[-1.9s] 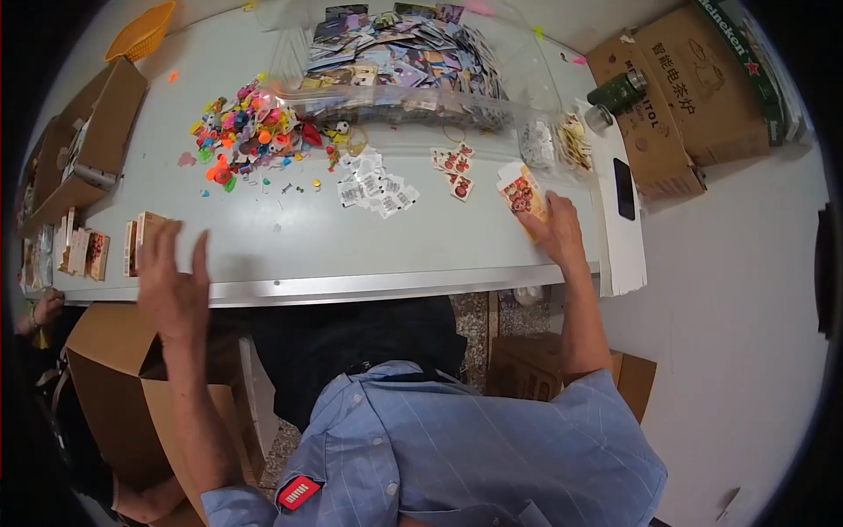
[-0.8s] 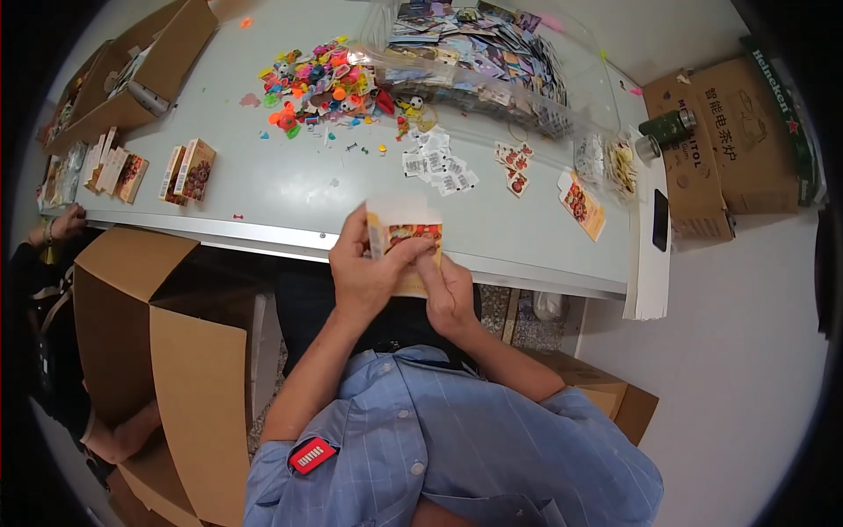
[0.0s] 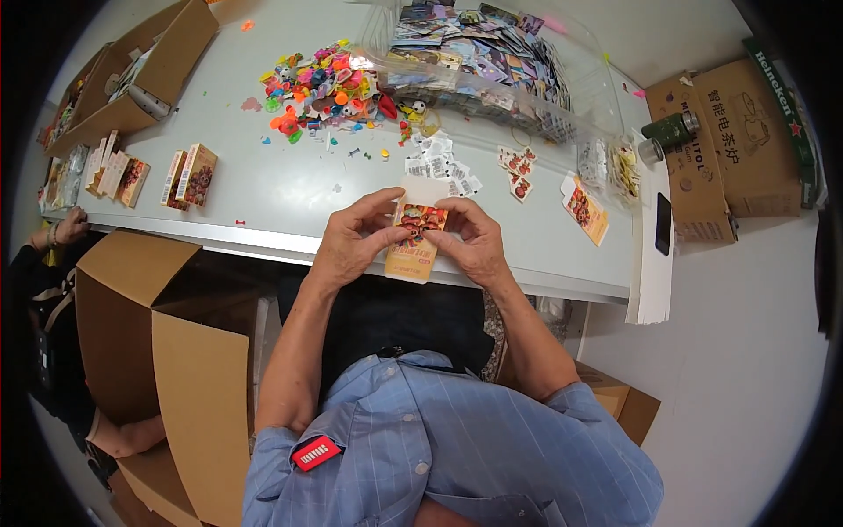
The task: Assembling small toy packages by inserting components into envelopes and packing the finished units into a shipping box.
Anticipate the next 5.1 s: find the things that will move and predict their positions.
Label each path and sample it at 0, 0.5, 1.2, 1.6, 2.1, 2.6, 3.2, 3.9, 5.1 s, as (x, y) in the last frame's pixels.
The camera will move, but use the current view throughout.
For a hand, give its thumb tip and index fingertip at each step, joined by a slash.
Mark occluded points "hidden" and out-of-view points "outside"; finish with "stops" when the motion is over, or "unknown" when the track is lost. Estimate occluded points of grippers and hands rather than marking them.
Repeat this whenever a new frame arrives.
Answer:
orange printed toy carton: (416, 237) (407, 257) (410, 236) (412, 240) (411, 242) (409, 243) (411, 242) (407, 246) (369, 189)
left hand: (404, 231)/(399, 190) (396, 246)/(396, 226) (397, 225)/(397, 204) (396, 234)/(398, 215) (393, 219)/(398, 200) (398, 228)/(403, 213) (397, 218)/(406, 210) (400, 238)/(406, 226) (356, 212)/(348, 182)
right hand: (430, 237)/(433, 206) (425, 244)/(427, 225) (428, 223)/(434, 198) (434, 233)/(442, 197) (439, 229)/(429, 209) (434, 242)/(423, 221) (434, 221)/(424, 210) (433, 241)/(426, 216) (433, 127)/(434, 121)

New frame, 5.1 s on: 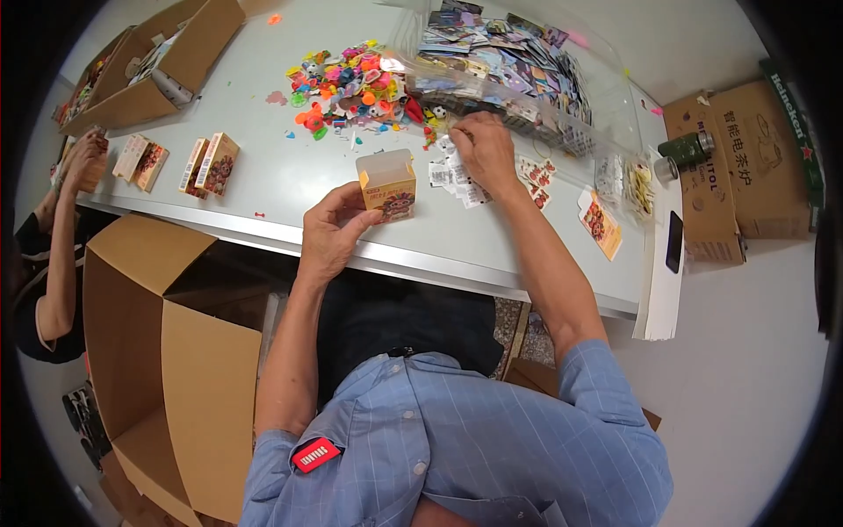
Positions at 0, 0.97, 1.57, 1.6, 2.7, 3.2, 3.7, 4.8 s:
small clear packet with yellow band: (456, 133) (384, 178) (423, 150) (432, 147) (472, 190) stops
shiny printed card packet: hidden hidden hidden hidden hidden (504, 70) (455, 88) (401, 152)
left hand: (376, 213)/(369, 183) (382, 217)/(376, 187) (377, 215)/(372, 186) (374, 214)/(368, 186) (378, 213)/(372, 186) (385, 208)/(377, 181) (366, 199)/(361, 171) (372, 203)/(371, 175)
right hand: (455, 133)/(457, 127) (408, 180)/(404, 168) (437, 163)/(435, 152) (446, 161)/(444, 150) (484, 77)/(484, 55) (517, 59)/(522, 64) (500, 95)/(485, 74) (409, 127)/(392, 123)

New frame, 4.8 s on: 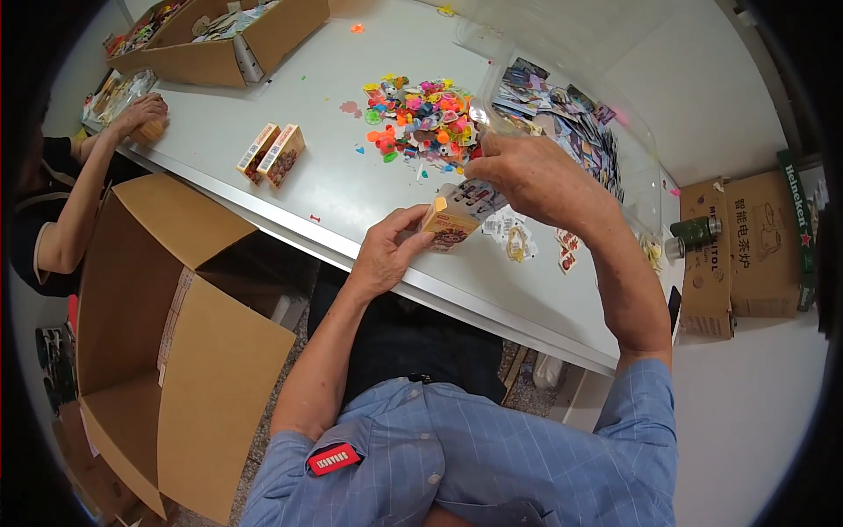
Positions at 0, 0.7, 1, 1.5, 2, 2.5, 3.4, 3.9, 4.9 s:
orange printed toy carton: (450, 224) (450, 225) (450, 224) (452, 224) (450, 226) (447, 231) (435, 219) (434, 216) (441, 223)
shiny printed card packet: (477, 198) (465, 192) (473, 196) (471, 197) (466, 196) (463, 208) (436, 205) (435, 200) (445, 208)
right hand: (490, 178)/(475, 170) (471, 171)/(459, 166) (487, 174)/(470, 171) (485, 177)/(470, 176) (468, 175)/(464, 169) (466, 201)/(465, 177) (549, 105)/(551, 103) (582, 240)/(587, 233) (605, 241)/(604, 236)

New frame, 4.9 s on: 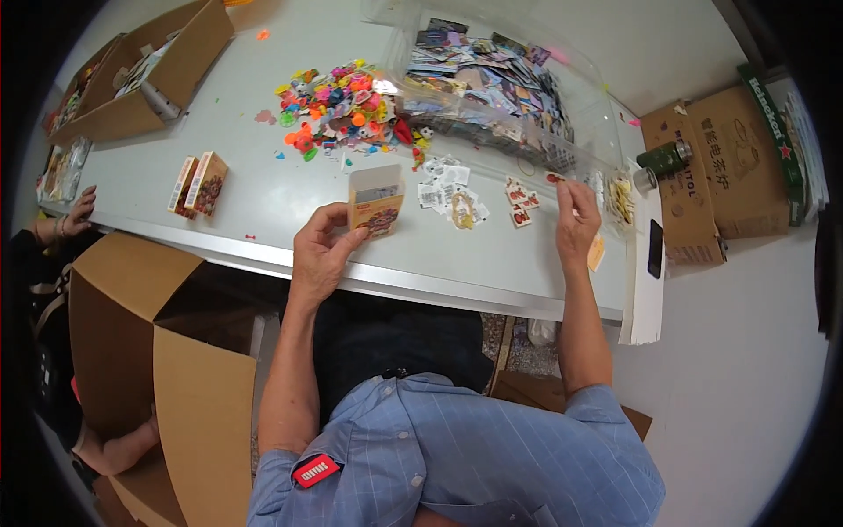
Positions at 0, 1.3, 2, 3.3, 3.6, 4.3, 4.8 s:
small clear packet with yellow band: (462, 211) (462, 211) hidden (463, 193) (403, 194) hidden hidden
small white barcode label: (479, 211) (480, 209) (410, 192) hidden hidden hidden hidden
right hand: (562, 187)/(561, 181) (485, 219)/(491, 208) (429, 196)/(424, 186) (475, 205)/(484, 189) (421, 196)/(421, 176) (432, 177)/(427, 167) (425, 165)/(438, 161)

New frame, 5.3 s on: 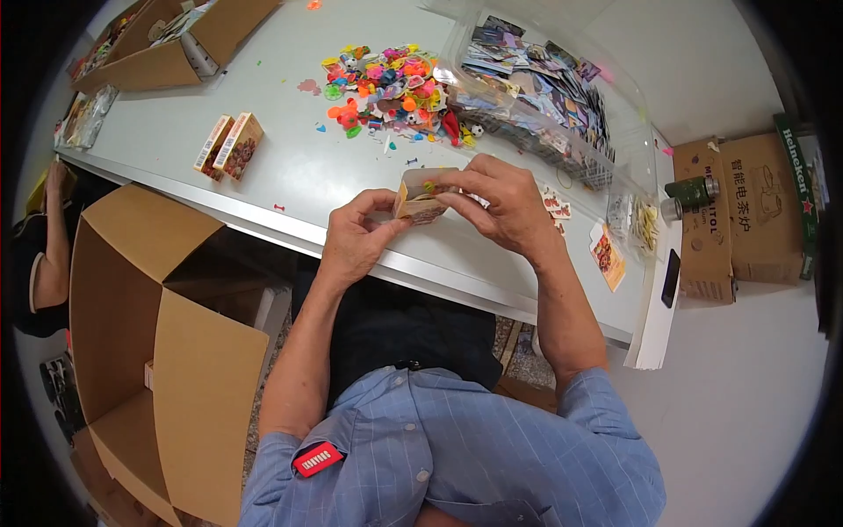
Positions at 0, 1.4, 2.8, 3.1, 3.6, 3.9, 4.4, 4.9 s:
orange printed toy carton: (421, 200) (415, 217) (419, 244) (416, 245) (318, 163) (253, 143) stops
orange printed toy carton: (607, 257) (607, 257) (607, 257) (607, 257) (607, 257) (607, 257) (601, 255) (567, 264)
left hand: (404, 223)/(400, 198) (387, 196)/(394, 180) (414, 221)/(423, 209) (412, 227)/(419, 215) (315, 180)/(294, 158) (251, 152)/(235, 133) (349, 202)/(336, 179) (490, 311)/(473, 228)
right hand: (453, 196)/(444, 181) (433, 212)/(429, 190) (448, 234)/(441, 216) (440, 246)/(438, 224) (428, 234)/(421, 216) (480, 254)/(479, 240) (596, 280)/(618, 259) (575, 275)/(568, 263)

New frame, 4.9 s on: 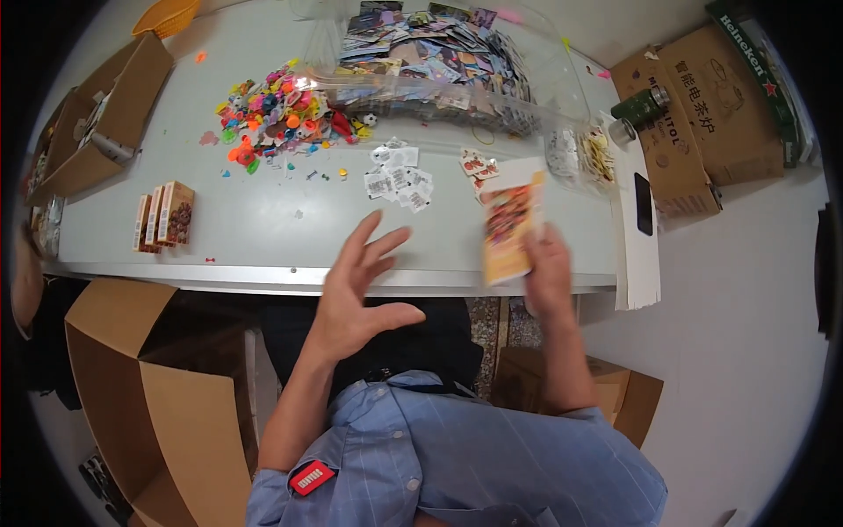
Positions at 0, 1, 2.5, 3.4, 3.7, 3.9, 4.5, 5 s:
orange printed toy carton: (511, 224) (337, 334) (344, 359) (350, 378) (349, 375) (352, 378) (348, 362) (278, 294)
left hand: (420, 303)/(383, 221) (334, 316)/(321, 299) (338, 352)/(333, 332) (340, 363)/(341, 350) (339, 356)/(340, 347) (340, 359)/(344, 351) (325, 356)/(325, 346) (254, 311)/(241, 296)
right hand: (524, 233)/(515, 222) (354, 300)/(349, 307) (351, 336)/(353, 334) (354, 351)/(347, 346) (352, 347)/(344, 345) (356, 347)/(349, 345) (378, 269)/(419, 187) (339, 365)/(313, 268)

